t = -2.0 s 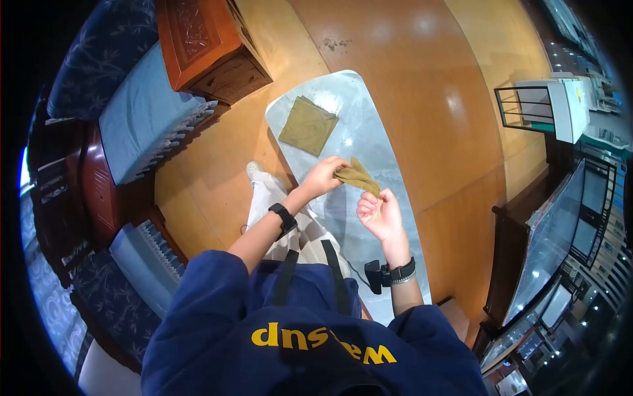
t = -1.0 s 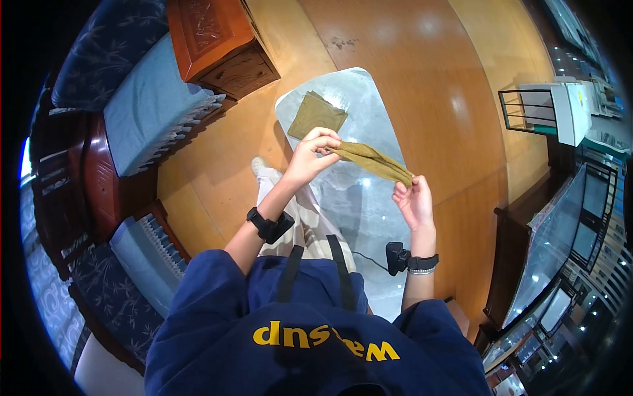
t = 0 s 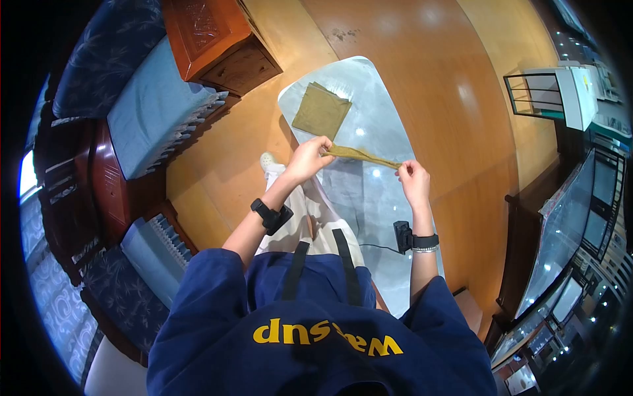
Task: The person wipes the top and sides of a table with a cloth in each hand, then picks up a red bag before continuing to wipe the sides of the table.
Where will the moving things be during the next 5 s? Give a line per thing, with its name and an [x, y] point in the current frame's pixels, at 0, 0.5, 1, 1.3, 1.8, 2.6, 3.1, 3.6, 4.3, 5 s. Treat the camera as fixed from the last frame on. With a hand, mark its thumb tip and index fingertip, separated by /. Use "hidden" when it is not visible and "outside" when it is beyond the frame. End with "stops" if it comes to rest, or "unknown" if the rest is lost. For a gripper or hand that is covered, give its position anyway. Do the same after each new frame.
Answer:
yellow-olive cloth: [362, 155] [354, 153] [357, 139] [355, 138] [371, 102] [391, 108] [371, 79] [340, 126] [365, 85] [406, 166]
darker olive-green cloth: [321, 112] [321, 112] [321, 112] [321, 112] [328, 88] [318, 82] [304, 92] [300, 93] [313, 129] [312, 131]
left hand: [333, 159]/[329, 149] [328, 181]/[325, 176] [340, 130]/[335, 114] [335, 122]/[335, 104] [340, 91]/[346, 77] [319, 79]/[316, 69] [301, 88]/[296, 79] [298, 88]/[293, 80] [319, 136]/[307, 122] [320, 135]/[308, 122]
right hand: [402, 166]/[400, 168] [377, 190]/[378, 193] [388, 144]/[386, 146] [360, 150]/[365, 137] [359, 107]/[364, 92] [393, 110]/[403, 101] [364, 75]/[378, 63] [328, 134]/[333, 117] [357, 75]/[368, 63] [404, 161]/[419, 152]

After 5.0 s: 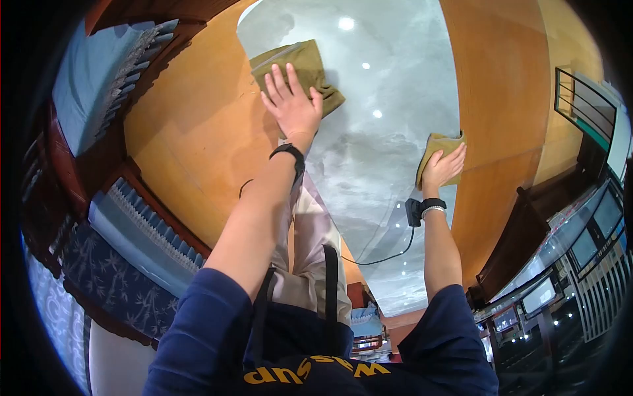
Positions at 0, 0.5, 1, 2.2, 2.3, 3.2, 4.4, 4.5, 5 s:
yellow-olive cloth: [441, 159] [386, 115] [392, 223] [434, 225] [428, 240] [403, 130] [442, 237] [437, 251] [435, 258]
darker olive-green cloth: [296, 80] [294, 87] [355, 201] [373, 204] [375, 229] [343, 113] [357, 153] [368, 186] [374, 234]
left hand: [311, 89]/[289, 65] [313, 94]/[291, 73] [359, 220]/[369, 204] [376, 222]/[391, 208] [373, 246]/[389, 236] [353, 130]/[367, 105] [360, 165]/[378, 152] [366, 198]/[385, 186] [365, 246]/[383, 237]
right hand: [439, 149]/[465, 144] [366, 110]/[391, 87] [377, 223]/[395, 211] [434, 218]/[452, 214] [427, 234]/[443, 230] [381, 122]/[404, 99] [442, 231]/[456, 229] [436, 247]/[450, 245] [434, 253]/[447, 253]

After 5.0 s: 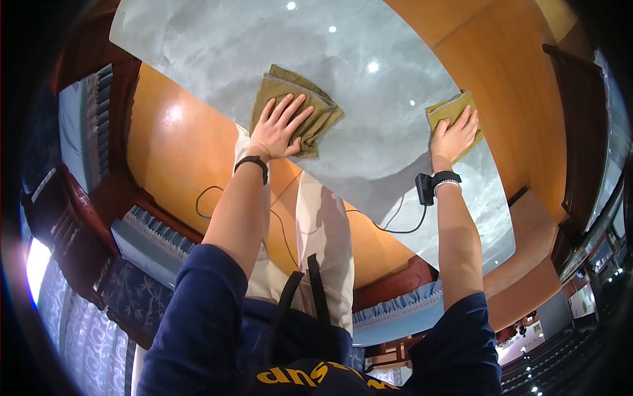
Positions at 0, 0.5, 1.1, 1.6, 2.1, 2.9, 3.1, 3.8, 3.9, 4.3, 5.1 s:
yellow-olive cloth: [454, 124] [467, 120] [467, 122] [372, 141] [321, 177] [367, 216] [373, 227] [360, 217] [351, 210] [318, 184] [327, 188]
darker olive-green cloth: [295, 110] [295, 111] [296, 117] [293, 123] [294, 130] [323, 165] [349, 190] [252, 141] [256, 139] stops
left hand: [297, 137]/[311, 107] [299, 139]/[313, 110] [300, 139]/[316, 115] [301, 139]/[310, 119] [302, 145]/[303, 120] [341, 197]/[346, 187] [354, 210]/[356, 202] [246, 142]/[243, 134] stops
right hand: [448, 118]/[470, 106] [465, 110]/[479, 99] [463, 110]/[482, 98] [362, 146]/[365, 121] [327, 191]/[320, 175] [367, 214]/[364, 211] [370, 212]/[370, 212] [358, 210]/[361, 210] [347, 200]/[351, 200] [298, 170]/[303, 169] [320, 178]/[314, 179]

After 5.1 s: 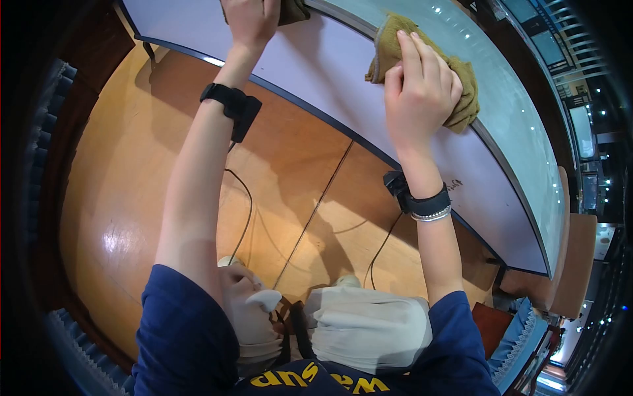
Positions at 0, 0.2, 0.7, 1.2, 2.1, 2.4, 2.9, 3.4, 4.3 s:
yellow-olive cloth: [425, 71] [424, 71] [419, 70] [407, 96] [430, 138] [403, 156] [430, 114] [404, 144] [436, 132]
darker olive-green cloth: [275, 9] [275, 12] [272, 13] [320, 63] [373, 104] [349, 127] [367, 77] [348, 115] [376, 87]
left hand: outside outside [269, 4]/outside [324, 87]/[324, 68] [383, 140]/[391, 118] [354, 157]/[363, 140] [382, 112]/[387, 83] [352, 142]/[364, 122] [384, 126]/[403, 102]
right hand: [402, 64]/[403, 38] [403, 64]/[402, 38] [400, 70]/[399, 42] [385, 118]/[386, 99] [406, 143]/[412, 129] [390, 169]/[390, 157] [408, 121]/[413, 114] [392, 160]/[390, 146] [420, 138]/[422, 131]

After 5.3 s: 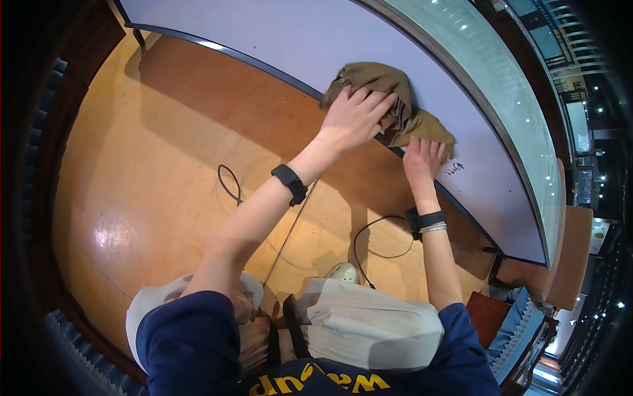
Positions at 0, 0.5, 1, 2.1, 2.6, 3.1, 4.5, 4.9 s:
yellow-olive cloth: [423, 134] [414, 138] [414, 139] [410, 143] [410, 142] [411, 143] [417, 148] [416, 148]
darker olive-green cloth: [371, 90] [367, 74] [366, 72] [377, 72] [398, 78] [395, 60] [412, 92] [410, 97]
left hand: [378, 123]/[387, 93] [379, 109]/[373, 83] [383, 103]/[372, 82] [393, 96]/[380, 68] [396, 95]/[398, 77] [397, 85]/[397, 66] [410, 110]/[422, 92] [407, 116]/[420, 101]
right hand: [412, 141]/[412, 129] [406, 148]/[405, 135] [405, 150]/[404, 136] [401, 155]/[398, 144] [401, 155]/[398, 144] [401, 156]/[399, 145] stops

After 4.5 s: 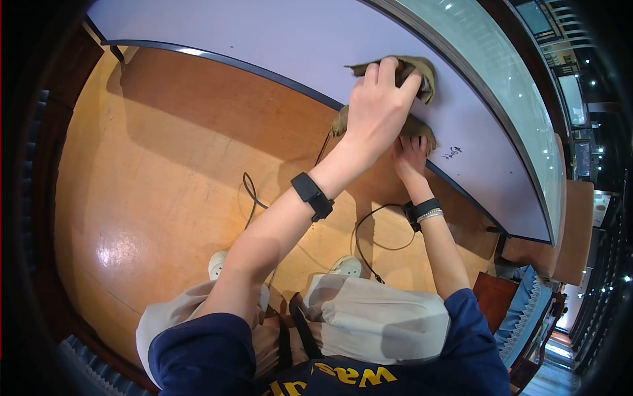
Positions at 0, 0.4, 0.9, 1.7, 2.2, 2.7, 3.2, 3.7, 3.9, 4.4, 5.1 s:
yellow-olive cloth: [411, 133] [411, 133] [413, 138] [457, 139] [412, 79] [468, 136] [428, 87] [406, 110] [335, 98] [404, 147] [325, 100]
darker olive-green cloth: [401, 75] [399, 81] [410, 90] [373, 56] [246, 17] [251, 23] [250, 23] [285, 67] [286, 77] [281, 86] [283, 86]
left hand: [401, 95]/[412, 75] [398, 101]/[410, 84] [407, 110]/[420, 92] [355, 67]/[371, 59] [232, 26]/[237, 18] [246, 36]/[249, 23] [249, 37]/[253, 26] [277, 80]/[280, 68] [269, 91]/[281, 79] [272, 99]/[279, 89] [274, 100]/[280, 90]
right hand: [394, 145]/[392, 135] [394, 147]/[391, 136] [393, 148]/[389, 137] [456, 149]/[459, 140] [423, 90]/[416, 78] [476, 152]/[480, 128] [439, 104]/[433, 77] [394, 126]/[390, 118] [329, 112]/[319, 98] [402, 166]/[395, 148] [318, 117]/[310, 98]

